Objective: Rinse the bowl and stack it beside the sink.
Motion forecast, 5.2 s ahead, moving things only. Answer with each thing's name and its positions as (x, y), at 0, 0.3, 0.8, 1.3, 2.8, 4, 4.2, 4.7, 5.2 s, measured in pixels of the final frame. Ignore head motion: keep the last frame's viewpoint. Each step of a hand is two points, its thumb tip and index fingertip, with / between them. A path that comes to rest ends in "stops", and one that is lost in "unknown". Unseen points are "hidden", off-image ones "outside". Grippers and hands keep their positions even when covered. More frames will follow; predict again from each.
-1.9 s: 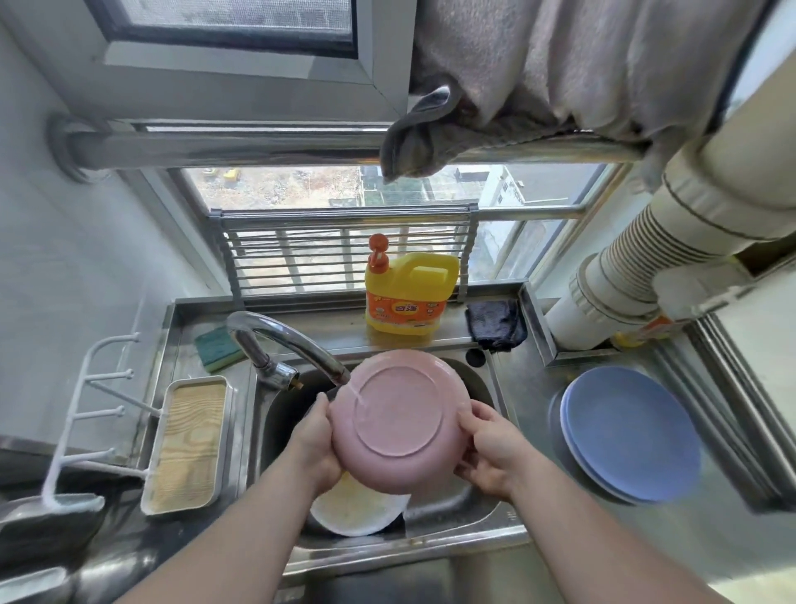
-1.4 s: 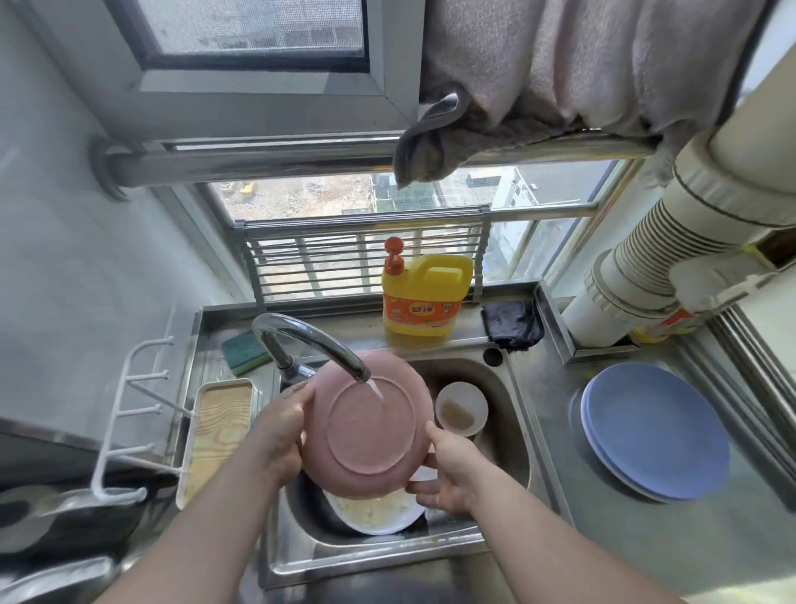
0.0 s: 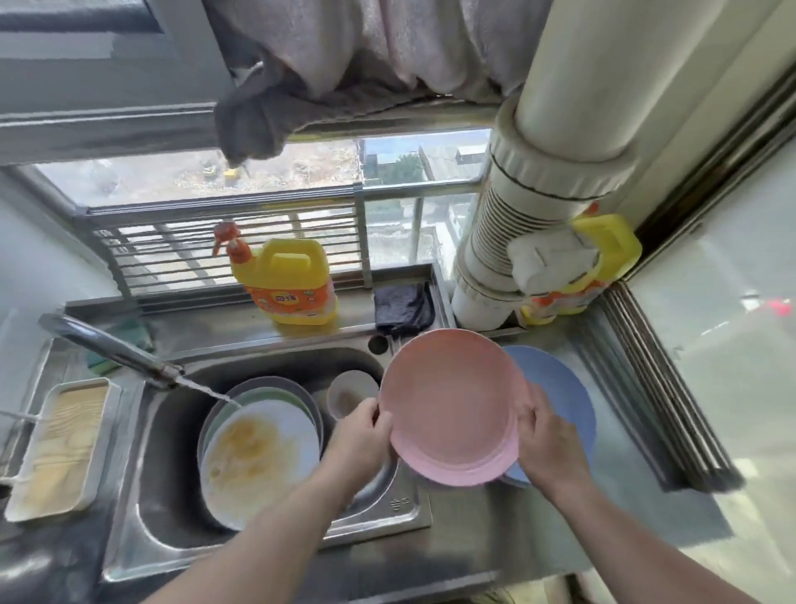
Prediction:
pink plate: (454, 406) (525, 418) (536, 413) stops
white plate: (259, 463) (259, 463) (259, 463) (266, 463) (274, 419) (269, 424) (262, 408) (191, 412) (246, 413)
left hand: (386, 411)/(392, 424) (456, 413)/(459, 391) (324, 452)/(335, 443) (223, 483)/(221, 484) (205, 428)/(248, 442) (230, 419)/(267, 437) (227, 416)/(261, 427) (161, 441)/(203, 444) (175, 435)/(215, 426)
right hand: (525, 405)/(519, 388) (599, 424)/(592, 409) (413, 402)/(403, 389) (323, 454)/(329, 433) (321, 390)/(314, 385) (315, 410)/(304, 402) (279, 388)/(282, 395) (226, 384)/(217, 403) (309, 383)/(292, 388)

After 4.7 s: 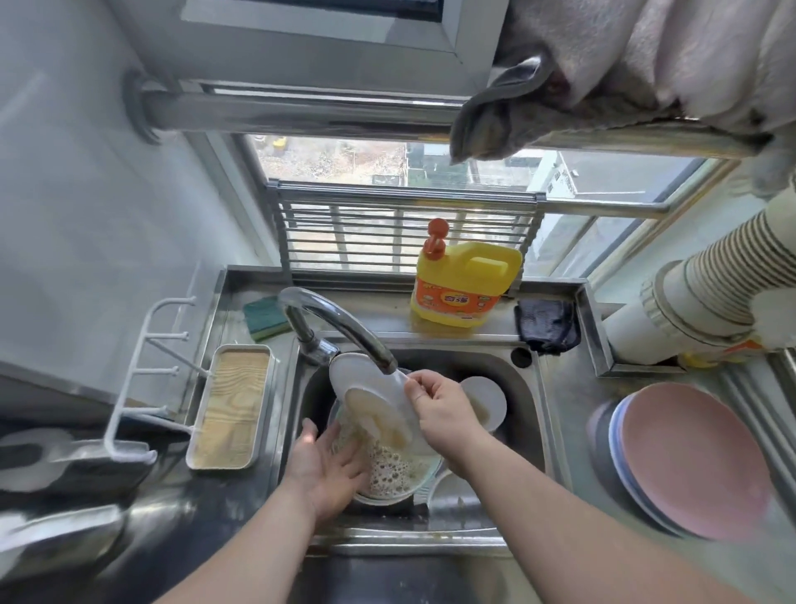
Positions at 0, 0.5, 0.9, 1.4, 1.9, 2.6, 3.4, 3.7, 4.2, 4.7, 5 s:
white plate: (377, 402) (406, 408) (457, 418) (391, 403) (419, 399) (397, 424) (371, 432) (389, 436) (438, 407) (381, 434) (440, 457)
left hand: (315, 418)/(343, 426) (330, 416)/(365, 413) (399, 389)/(409, 382) (340, 400)/(359, 404) (363, 393)/(383, 394) (345, 416)/(367, 439) (338, 450)/(346, 436) (334, 420)/(368, 434) (349, 391)/(402, 387) (317, 421)/(341, 420) (409, 470)/(422, 461)
right hand: (407, 379)/(397, 397) (471, 389)/(455, 392) (513, 428)/(495, 427) (435, 396)/(426, 392) (460, 397)/(450, 395) (447, 415)/(438, 415) (429, 414)/(441, 402) (453, 404)/(440, 408) (517, 398)/(500, 386) (454, 415)/(439, 415) (501, 423)/(488, 416)

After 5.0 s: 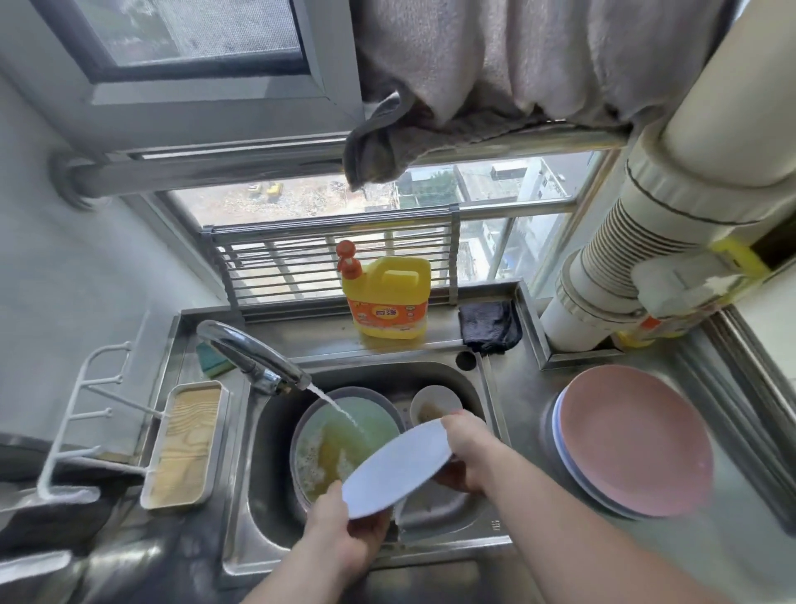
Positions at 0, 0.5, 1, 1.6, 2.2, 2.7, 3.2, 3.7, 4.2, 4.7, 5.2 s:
white plate: (398, 468) (495, 436) (625, 439) (631, 429) stops
mint green plate: (346, 451) (346, 451) (346, 451) (359, 451) (346, 452) (383, 451) (361, 434) (356, 415) (384, 426) (332, 438) (348, 431)
left hand: (352, 482)/(369, 473) (440, 427)/(460, 423) (567, 436)/(588, 416) (325, 493)/(307, 475) (324, 495)/(319, 482) (355, 475)/(380, 477) (308, 417)/(328, 414) (315, 430)/(321, 411) (333, 431)/(361, 442) (298, 464)/(343, 458) (297, 462)/(312, 455)
right hand: (443, 425)/(433, 420) (576, 416)/(568, 387) (713, 462)/(711, 435) (422, 445)/(408, 429) (389, 427)/(390, 430) (426, 412)/(437, 403) (415, 448)/(410, 437) (410, 405)/(407, 378) (423, 398)/(427, 415) (352, 396)/(349, 415) (391, 407)/(384, 416)

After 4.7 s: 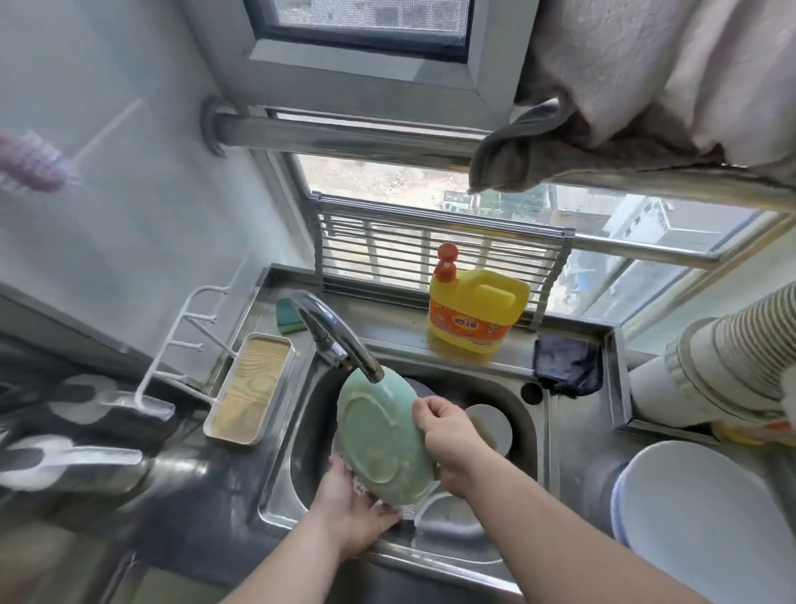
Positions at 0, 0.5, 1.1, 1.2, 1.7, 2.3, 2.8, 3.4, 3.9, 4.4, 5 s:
mint green plate: (383, 435) (397, 430) (433, 432) (419, 430) (356, 435) (443, 452) (414, 417) (388, 431) (414, 454) (400, 445) (406, 475)
left hand: (342, 444)/(384, 452) (341, 440)/(355, 438) (380, 411)/(401, 415) (363, 420)/(383, 424) (310, 464)/(322, 461) (382, 425)/(402, 433) (362, 399)/(382, 403) (340, 427)/(360, 435) (377, 446)/(394, 458) (331, 431)/(362, 456) (364, 423)/(380, 444)
right hand: (411, 400)/(404, 417) (444, 420)/(434, 425) (489, 435)/(474, 438) (476, 423)/(462, 427) (397, 405)/(387, 407) (492, 477)/(481, 463) (471, 418)/(456, 423) (434, 440)/(423, 416) (484, 471)/(476, 432) (453, 405)/(454, 432) (461, 510)/(449, 514)

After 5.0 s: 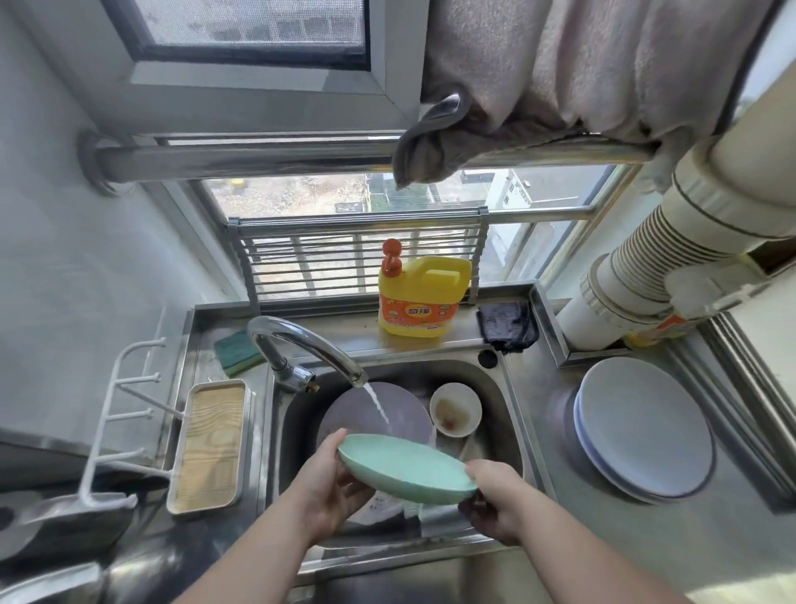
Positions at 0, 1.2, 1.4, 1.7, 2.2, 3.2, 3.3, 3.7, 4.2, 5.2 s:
mint green plate: (407, 468) (647, 425) (652, 430) (659, 430) stops
lavender plate: (373, 427) (373, 427) (373, 427) (373, 427) (374, 450) (415, 431) (427, 428) (425, 426) (370, 429) (381, 437)
left hand: (353, 433)/(374, 449) (590, 404)/(576, 369) (600, 410)/(583, 374) (511, 443)/(518, 436) (343, 502)/(346, 497) (396, 497)/(405, 478) (403, 503)/(415, 484) (383, 497)/(394, 482) (310, 487)/(329, 436) (317, 442)/(370, 448)
right hand: (465, 481)/(456, 488) (719, 420)/(709, 411) (717, 428)/(711, 409) (645, 412)/(631, 394) (427, 442)/(433, 422) (439, 419)/(449, 392) (447, 404)/(464, 390) (482, 419)/(482, 418) (424, 475)/(415, 459) (399, 414)/(404, 426)

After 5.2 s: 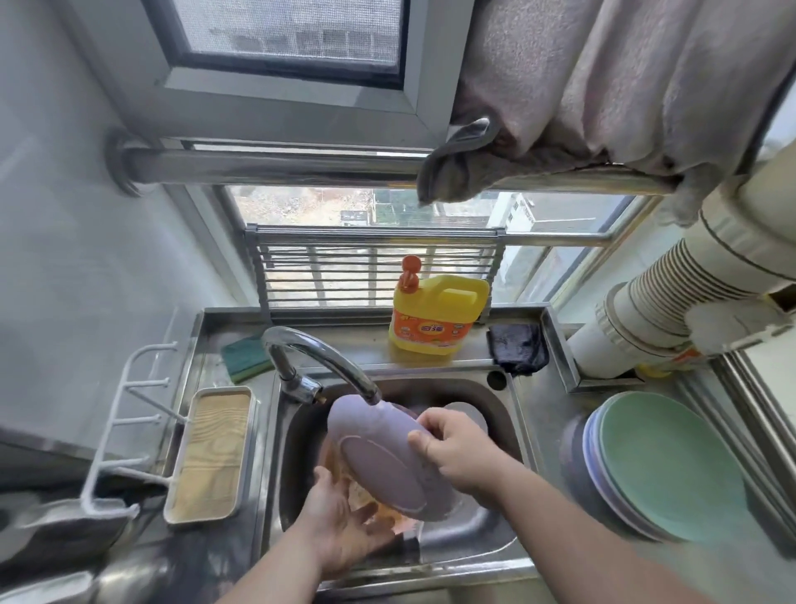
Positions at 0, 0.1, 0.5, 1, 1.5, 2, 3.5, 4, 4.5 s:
lavender plate: (391, 457) (381, 463) (399, 447) (441, 437) (388, 428) (356, 450) (495, 458) (485, 456) (462, 469)
left hand: (322, 457)/(375, 466) (318, 466)/(375, 475) (347, 479)/(360, 470) (396, 420)/(404, 421) (341, 421)/(360, 425) (318, 461)/(331, 467) (401, 417)/(404, 415) (378, 388)/(394, 408) (410, 398)/(404, 404)
right hand: (410, 434)/(415, 448) (394, 432)/(398, 445) (437, 418)/(429, 420) (499, 454)/(485, 452) (430, 415)/(427, 416) (378, 445)/(378, 441) (559, 428)/(532, 418) (539, 422)/(516, 417) (516, 434)/(493, 429)

